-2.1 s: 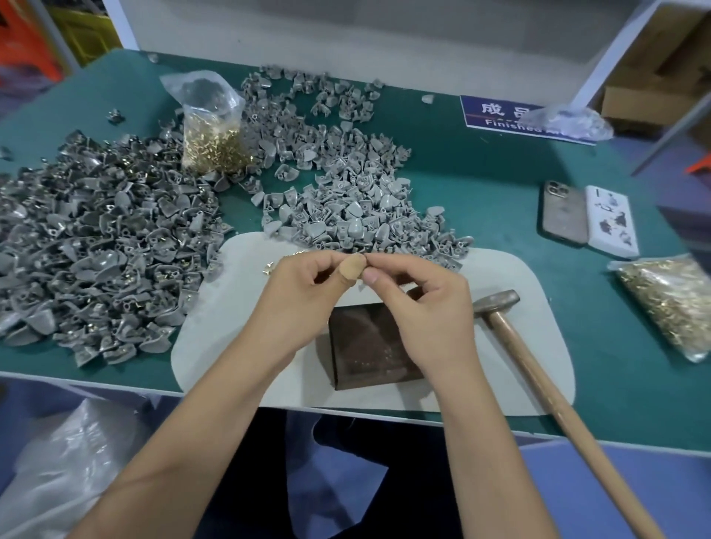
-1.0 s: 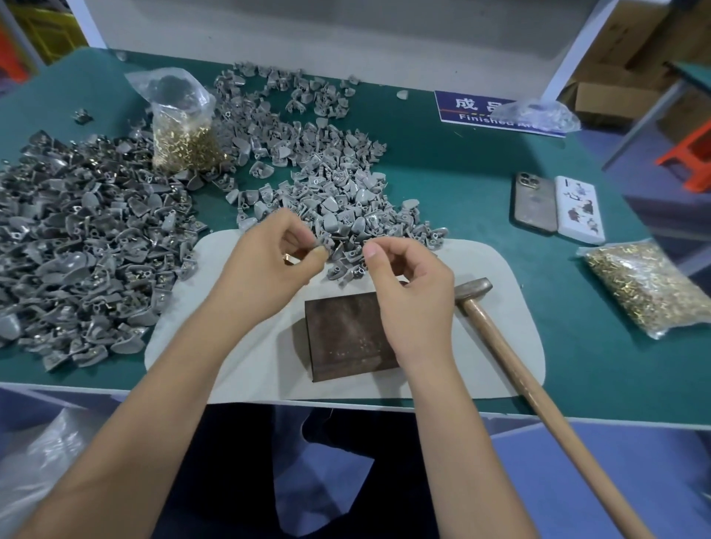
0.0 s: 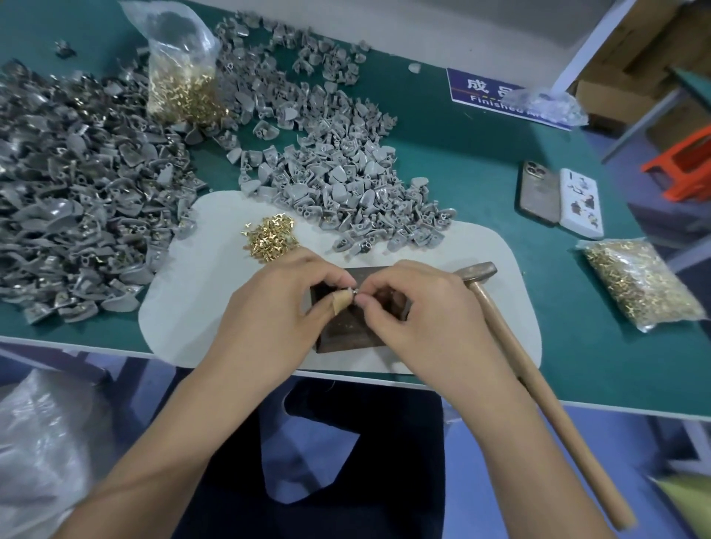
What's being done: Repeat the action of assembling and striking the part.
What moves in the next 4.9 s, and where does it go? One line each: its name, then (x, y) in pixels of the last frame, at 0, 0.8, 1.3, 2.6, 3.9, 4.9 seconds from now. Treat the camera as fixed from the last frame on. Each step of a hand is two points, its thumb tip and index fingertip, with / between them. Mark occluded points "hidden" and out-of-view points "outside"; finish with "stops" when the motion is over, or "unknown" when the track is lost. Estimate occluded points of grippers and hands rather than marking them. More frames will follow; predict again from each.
wooden-handled hammer: (524, 367) (524, 367) (524, 367) (466, 306) (443, 326) (460, 323)
left hand: (351, 293)/(355, 285) (351, 293)/(345, 296) (348, 296)/(348, 291) (359, 292)/(355, 287) (349, 289)/(350, 284) (350, 287)/(351, 282)
right hand: (361, 299)/(360, 297) (361, 286)/(349, 294) (363, 291)/(359, 302) (429, 271)/(443, 312) (423, 293)/(404, 287) (435, 289)/(422, 270)

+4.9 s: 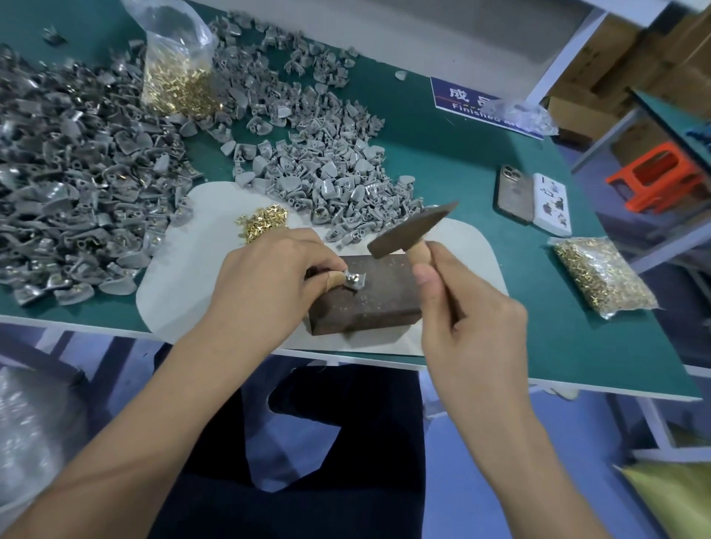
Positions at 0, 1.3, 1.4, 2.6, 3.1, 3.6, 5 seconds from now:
wooden-handled hammer: (447, 298) (467, 296) (486, 280) (484, 326) stops
small gray plastic part: (354, 281) (354, 284) (355, 284) (83, 223) (105, 223) hidden hidden
left hand: (345, 271)/(345, 267) (345, 274)/(344, 267) (345, 272)/(344, 267) (66, 234)/(70, 222) (86, 239)/(93, 225) (247, 245)/(254, 239) (317, 214)/(324, 199)
right hand: (424, 268)/(412, 253) (432, 264)/(429, 237) (470, 257)/(466, 226) (99, 209)/(95, 209) (111, 197)/(106, 198) (323, 231)/(312, 228) (377, 213)/(373, 236)

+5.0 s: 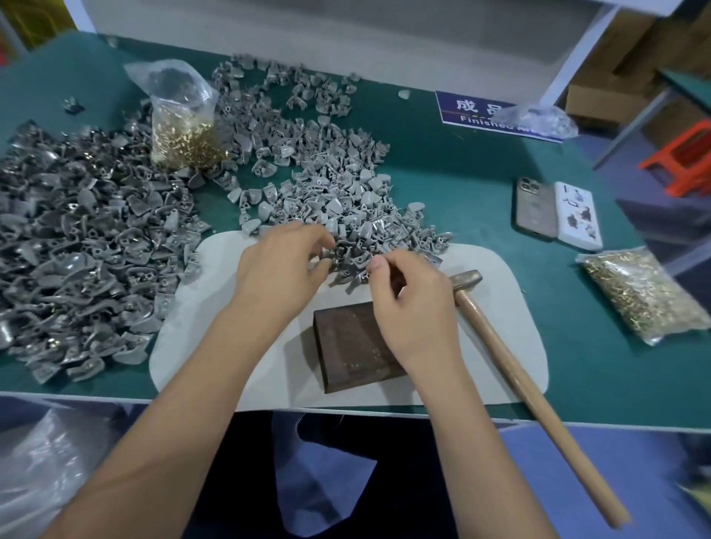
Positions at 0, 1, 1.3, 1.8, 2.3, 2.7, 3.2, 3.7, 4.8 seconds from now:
small gray plastic part: hidden hidden (334, 245) (247, 229) hidden hidden hidden hidden hidden
small gray plastic part: hidden hidden hidden hidden hidden (363, 294) (374, 339) (367, 336) (375, 339)
left hand: (323, 257)/(329, 241) (334, 258)/(336, 244) (336, 248)/(338, 235) (235, 233)/(243, 230) (344, 274)/(336, 267) (355, 300)/(348, 290) (358, 341)/(360, 332) (357, 340)/(361, 331) (368, 336)/(364, 331)
right hand: (383, 258)/(380, 281) (381, 256)/(378, 284) (381, 256)/(378, 281) (378, 258)/(374, 282) (370, 263)/(363, 270) (390, 260)/(383, 251) (391, 323)/(389, 315) (373, 323)/(366, 329) (402, 316)/(399, 299)

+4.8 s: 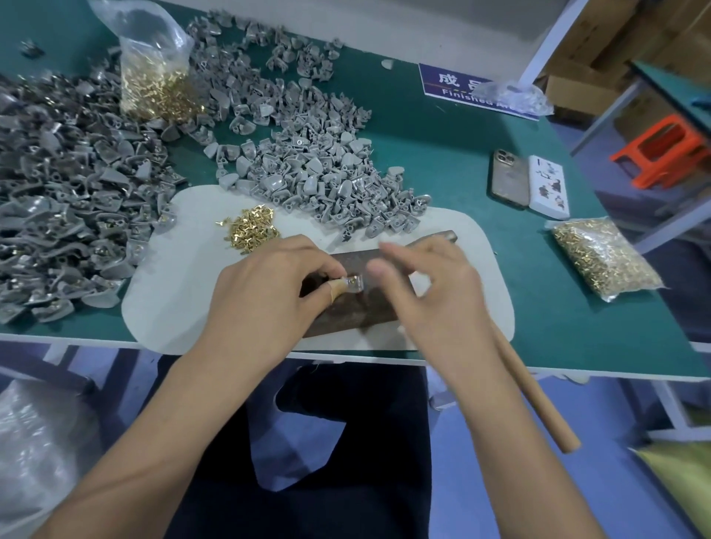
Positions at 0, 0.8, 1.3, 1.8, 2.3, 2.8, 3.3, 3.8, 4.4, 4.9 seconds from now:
wooden-handled hammer: (500, 342) (445, 291) (430, 303) (443, 292) (459, 273) (426, 303) (451, 293) (426, 301) (463, 280) (442, 277)
small gray plastic part: (352, 283) (354, 279) (352, 280) (353, 280) (352, 280) (350, 283) (352, 281) (347, 281) (350, 280) (335, 267)
small brass rivet: (355, 281) (354, 276) (354, 277) (354, 277) (353, 277) (353, 278) (353, 279) (352, 278) (351, 278) (337, 266)
left hand: (346, 280)/(341, 276) (342, 275)/(342, 271) (345, 275)/(342, 269) (344, 275)/(341, 270) (346, 275)/(340, 271) (341, 277)/(342, 272) (338, 281)/(337, 279) (337, 286)/(332, 282) (333, 281)/(333, 280) (320, 276)/(317, 274)
right hand: (378, 261)/(377, 246) (434, 271)/(427, 296) (422, 284)/(417, 310) (429, 266)/(427, 293) (454, 248)/(438, 268) (410, 287)/(411, 304) (438, 273)/(416, 255) (407, 289)/(391, 281) (460, 272)/(451, 245) (369, 264)/(366, 247)

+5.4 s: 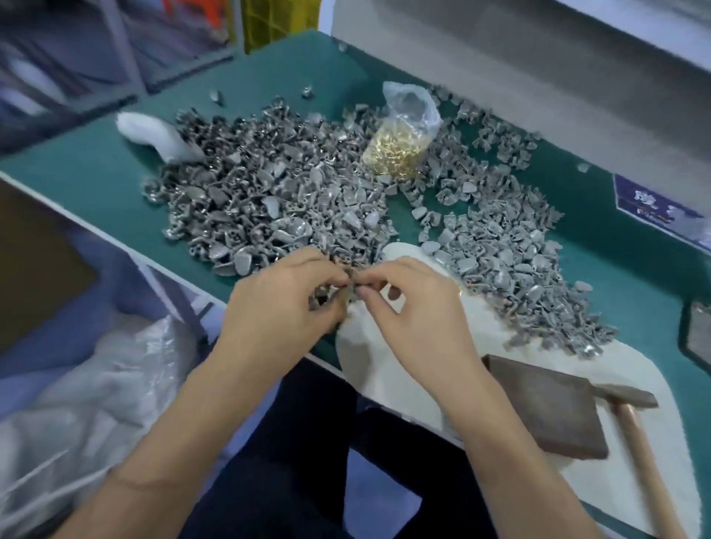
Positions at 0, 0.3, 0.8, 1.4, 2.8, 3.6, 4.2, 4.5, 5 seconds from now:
small gray plastic part: (350, 282) (313, 254) hidden hidden hidden hidden hidden hidden hidden
small gray plastic part: hidden hidden hidden hidden hidden (557, 409) (542, 389) (530, 386) (532, 388)
small brass rivet: hidden hidden hidden hidden (552, 318) hidden hidden hidden (534, 384)
left hand: (344, 293)/(348, 283) (297, 261)/(303, 250) (391, 287)/(397, 284) (436, 317)/(439, 312) (482, 286)/(490, 282) (557, 404)/(554, 395) (531, 398)/(538, 384) (520, 390)/(532, 382) (529, 389)/(534, 382)
right hand: (365, 288)/(357, 279) (325, 244)/(318, 245) (465, 268)/(457, 273) (453, 312)/(451, 314) (563, 316)/(554, 315) (585, 398)/(590, 400) (564, 398)/(560, 396) (541, 386)/(541, 386) (548, 390)/(542, 396)

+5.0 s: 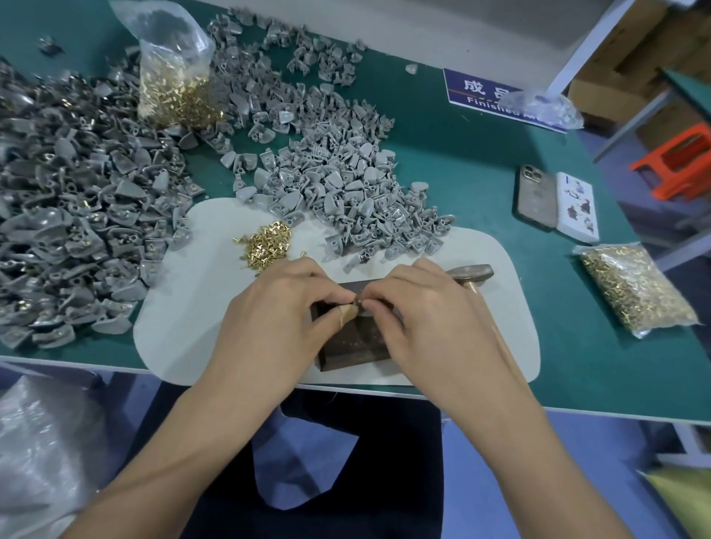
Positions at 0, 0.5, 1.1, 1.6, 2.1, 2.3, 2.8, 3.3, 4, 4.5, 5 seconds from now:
wooden-handled hammer: (509, 358) (509, 358) (518, 339) (473, 328) (443, 338) (443, 337) (453, 341) (484, 321) (444, 335) stops
small gray plastic part: (359, 306) (360, 308) (367, 308) (365, 308) (361, 309) (364, 309) (364, 309) (364, 308) (117, 250) (65, 238) hidden
left hand: (356, 308)/(359, 299) (357, 309)/(355, 299) (360, 304)/(353, 304) (357, 306)/(354, 298) (358, 304)/(353, 297) (356, 304)/(353, 297) (357, 304)/(352, 297) (357, 302)/(353, 296) (104, 263)/(111, 250) (61, 245)/(61, 231) (265, 275)/(268, 271)
right hand: (373, 302)/(371, 310) (375, 303)/(367, 309) (486, 303)/(500, 313) (453, 288)/(440, 306) (428, 308)/(417, 316) (431, 299)/(416, 306) (440, 303)/(423, 314) (465, 302)/(463, 281) (130, 245)/(124, 248) (91, 229)/(82, 233) (280, 266)/(295, 269)

